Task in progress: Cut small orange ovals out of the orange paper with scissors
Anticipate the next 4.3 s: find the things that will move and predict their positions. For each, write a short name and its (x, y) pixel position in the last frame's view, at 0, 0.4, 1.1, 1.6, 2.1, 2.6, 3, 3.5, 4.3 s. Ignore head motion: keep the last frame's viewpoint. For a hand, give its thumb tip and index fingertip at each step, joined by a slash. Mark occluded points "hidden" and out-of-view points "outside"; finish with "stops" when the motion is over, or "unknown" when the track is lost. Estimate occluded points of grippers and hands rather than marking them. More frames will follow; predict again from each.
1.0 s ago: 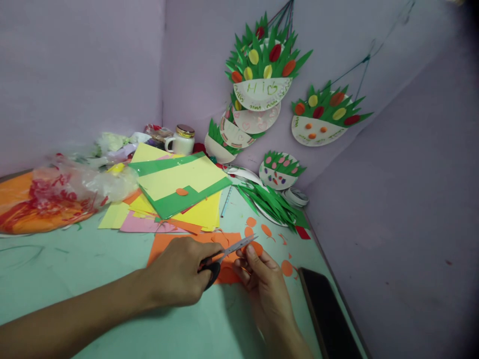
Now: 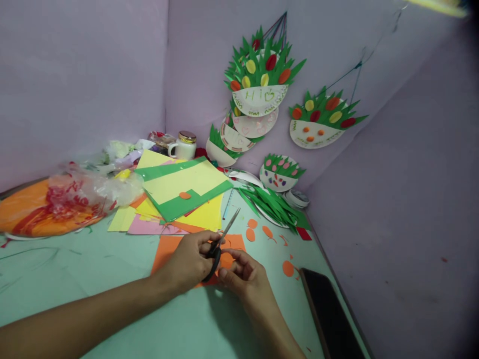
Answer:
black-handled scissors: (221, 240) (222, 240) (221, 241) (224, 247) (229, 260) (229, 258) (229, 257) (228, 258) (219, 240)
small orange paper oval: (226, 261) (227, 259) (227, 263) (247, 253) stops
left hand: (225, 265)/(227, 245) (224, 265)/(227, 241) (228, 263)/(227, 241) (222, 266)/(227, 256) (216, 274)/(218, 276) (216, 274)/(219, 275) (215, 274)/(217, 276) (214, 276)/(217, 277) (217, 255)/(219, 258)
right hand: (218, 267)/(222, 254) (219, 266)/(222, 254) (225, 258)/(228, 267) (245, 247)/(247, 249) stops

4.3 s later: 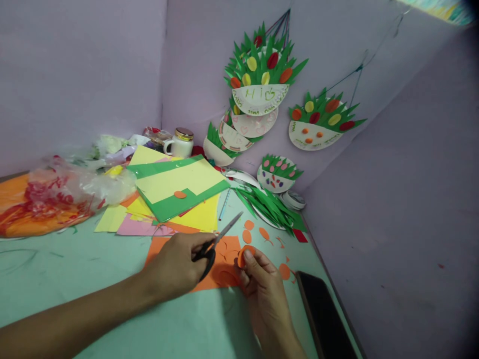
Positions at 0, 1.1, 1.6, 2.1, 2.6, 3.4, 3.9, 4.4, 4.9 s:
black-handled scissors: (214, 243) (220, 260) (215, 259) (215, 259) (208, 237) (206, 236) (201, 225) (203, 223) (204, 228)
small orange paper oval: (246, 255) (247, 253) (244, 257) (244, 254) (248, 255) (251, 248) (288, 239) (256, 256) (256, 256)
left hand: (211, 259)/(214, 262) (201, 274)/(207, 277) (194, 269)/(200, 273) (198, 269)/(201, 276) (200, 250)/(206, 251) (216, 250)/(213, 237) (213, 240)/(208, 225) (216, 239)/(208, 222) (217, 244)/(213, 226)
right hand: (246, 251)/(247, 252) (242, 251)/(241, 253) (239, 253)/(237, 255) (239, 253)/(237, 254) (243, 254)/(245, 254) (253, 252)/(259, 250) (287, 243)/(293, 243) (276, 246)/(277, 240) (250, 291)/(255, 291)

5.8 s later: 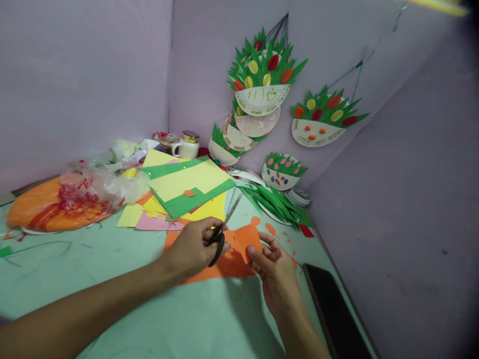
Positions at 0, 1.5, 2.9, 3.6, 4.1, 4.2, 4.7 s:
black-handled scissors: (222, 228) (229, 254) (230, 248) (233, 254) stops
small orange paper piece: (249, 242) (258, 238) (259, 245) (261, 243) stops
left hand: (229, 248)/(229, 233) (215, 263)/(215, 268) (229, 264)/(231, 252) (222, 267)/(227, 267) (219, 267)/(226, 270) (218, 267)/(225, 270) (215, 264)/(216, 268)
right hand: (249, 246)/(259, 234) (259, 245)/(270, 230) stops

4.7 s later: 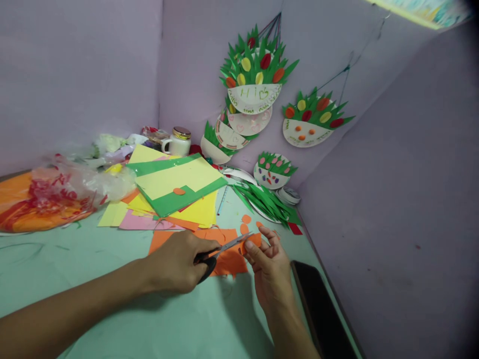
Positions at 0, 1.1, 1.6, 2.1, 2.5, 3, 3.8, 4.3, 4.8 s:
left hand: (204, 264)/(204, 268) (205, 267)/(221, 266) (205, 265)/(205, 269) (203, 268)/(206, 272) (205, 266)/(205, 270) (205, 267)/(212, 274) (212, 264)/(216, 262) (208, 268)/(221, 265) (207, 267)/(220, 265)

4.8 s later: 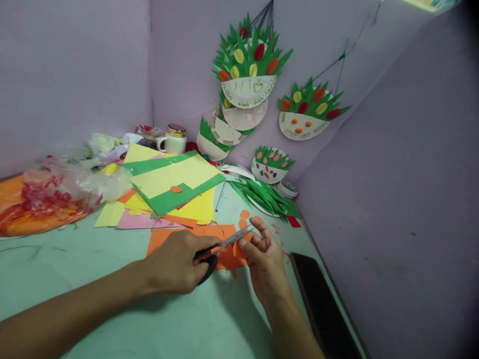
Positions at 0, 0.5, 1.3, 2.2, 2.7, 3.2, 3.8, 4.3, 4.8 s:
left hand: (205, 263)/(219, 260) (206, 263)/(219, 261) (204, 262)/(218, 262) (197, 261)/(201, 265) stops

